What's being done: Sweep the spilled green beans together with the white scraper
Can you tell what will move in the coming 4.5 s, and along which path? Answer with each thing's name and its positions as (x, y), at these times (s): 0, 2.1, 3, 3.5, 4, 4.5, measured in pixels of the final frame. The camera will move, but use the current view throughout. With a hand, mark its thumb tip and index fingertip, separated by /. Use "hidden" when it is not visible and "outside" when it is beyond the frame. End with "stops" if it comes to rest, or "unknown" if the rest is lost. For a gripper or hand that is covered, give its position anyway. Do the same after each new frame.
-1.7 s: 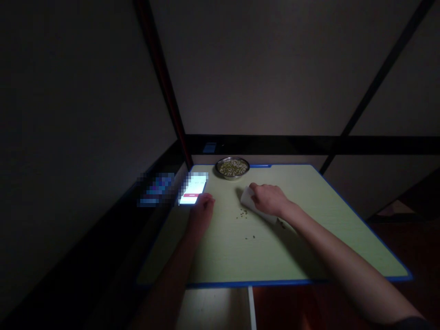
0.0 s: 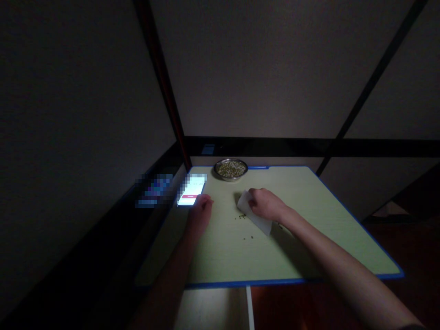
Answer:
white plastic scraper: (256, 213) (280, 251) (281, 231) (294, 236) (278, 226) (296, 242)
spilled green beans: (244, 219) (267, 209) stops
right hand: (253, 204)/(251, 202) (287, 251)/(279, 260) (285, 230)/(282, 231) (297, 235)/(296, 236) (283, 225)/(282, 225) (301, 241)/(298, 242)

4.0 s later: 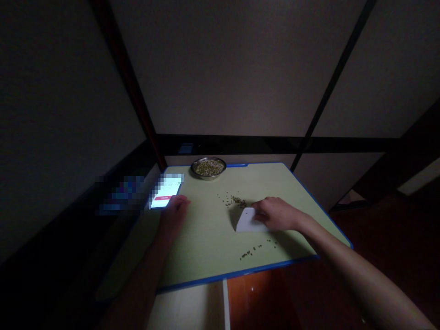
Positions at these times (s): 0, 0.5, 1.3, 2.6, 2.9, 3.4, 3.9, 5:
white plastic scraper: (254, 220) (271, 232) (252, 233) (256, 248) (255, 248) (262, 235) (270, 243) (292, 211)
right hand: (259, 218)/(258, 218) (274, 231)/(273, 232) (255, 230)/(255, 230) (252, 246)/(250, 246) (251, 246)/(249, 244) (262, 234)/(260, 235) (267, 240)/(265, 240) (291, 201)/(291, 195)

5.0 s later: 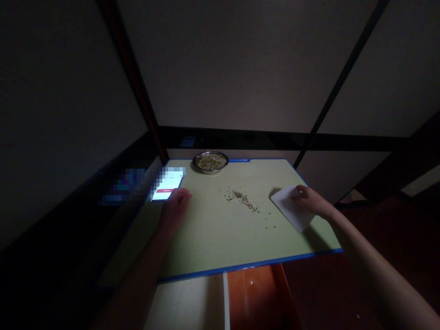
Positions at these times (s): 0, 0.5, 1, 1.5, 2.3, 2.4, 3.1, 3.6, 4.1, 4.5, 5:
white plastic scraper: (293, 208) (264, 205) (235, 204) (236, 201) (227, 208) (226, 208) (222, 205) (219, 200) (196, 188) (187, 194) (192, 201)
spilled green beans: (242, 200) (243, 201) (222, 210) (216, 212) (208, 215) (208, 215) (208, 215) (208, 215) (208, 215) (208, 215) (223, 206)
left hand: (188, 195)/(188, 194) (188, 195)/(187, 194) (189, 196)/(188, 195) (188, 197)/(188, 195) (182, 189)/(186, 189) (181, 186)/(185, 186) (209, 193)/(214, 186) (210, 192)/(217, 186) (195, 180)/(197, 182) (186, 185)/(187, 187) (192, 190)/(195, 191)
right hand: (292, 198)/(292, 192) (265, 195)/(267, 192) (236, 193)/(238, 188) (234, 192)/(236, 187) (224, 200)/(224, 193) (223, 201)/(222, 194) (217, 199)/(216, 191) (230, 199)/(233, 203) (276, 196)/(274, 199) (286, 198)/(285, 201) (286, 199)/(285, 203)

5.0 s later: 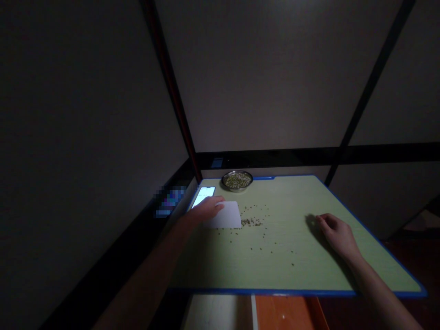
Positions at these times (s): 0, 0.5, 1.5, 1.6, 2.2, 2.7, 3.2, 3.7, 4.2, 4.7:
white plastic scraper: (223, 215) (226, 223) (224, 256) (224, 257) (224, 264) (223, 265) (222, 264) (221, 265) (222, 238) (209, 220)
left hand: (223, 206)/(225, 207) (228, 212)/(230, 214) (224, 240)/(228, 237) (224, 242)/(228, 238) (224, 247)/(228, 245) (223, 247)/(228, 245) (224, 246)/(227, 246) (223, 247)/(227, 247) (217, 224)/(219, 227) (201, 211)/(201, 212)

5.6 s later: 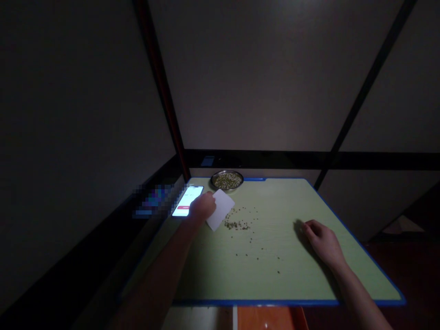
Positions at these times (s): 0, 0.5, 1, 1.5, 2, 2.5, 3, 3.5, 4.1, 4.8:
white plastic scraper: (218, 209) (246, 220) (252, 218) (256, 224) (256, 220) (293, 239) (274, 239) (266, 216) (269, 240) (260, 212)
spilled green beans: (238, 225) (251, 236) (256, 243) (256, 243) (256, 243) (256, 243) (251, 245) (248, 241) (248, 234) (244, 239)
left hand: (213, 200)/(212, 201) (243, 209)/(243, 209) (252, 208)/(254, 209) (254, 211)/(262, 209) (249, 212)/(250, 214) (216, 217)/(219, 217) stops
right hand: (303, 225)/(303, 232) (303, 224)/(303, 231) (306, 219)/(305, 223) (270, 215)/(266, 211) (265, 221)/(263, 218) (302, 235)/(299, 238) (282, 234)/(279, 236) (272, 213)/(271, 213) (277, 236)/(275, 239) (264, 214)/(266, 211)

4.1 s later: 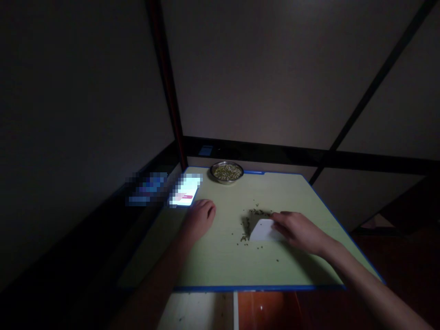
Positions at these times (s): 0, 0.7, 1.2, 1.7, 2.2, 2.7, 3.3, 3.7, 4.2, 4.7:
white plastic scraper: (269, 231) (260, 204) (266, 228) (248, 211) (232, 223) (247, 234) (293, 234) (299, 246) (280, 249) (269, 249)
spilled green beans: (247, 225) (243, 230) (245, 223) (242, 235) (242, 238) (247, 248) (256, 211) stops
right hand: (277, 228)/(275, 230) (264, 206)/(265, 204) (275, 224)/(273, 225) (253, 209)/(251, 208) (237, 215)/(232, 216) (251, 225)/(244, 228) (297, 230)/(287, 226) (305, 242)/(296, 235) (288, 243)/(280, 238) (275, 243)/(270, 239)

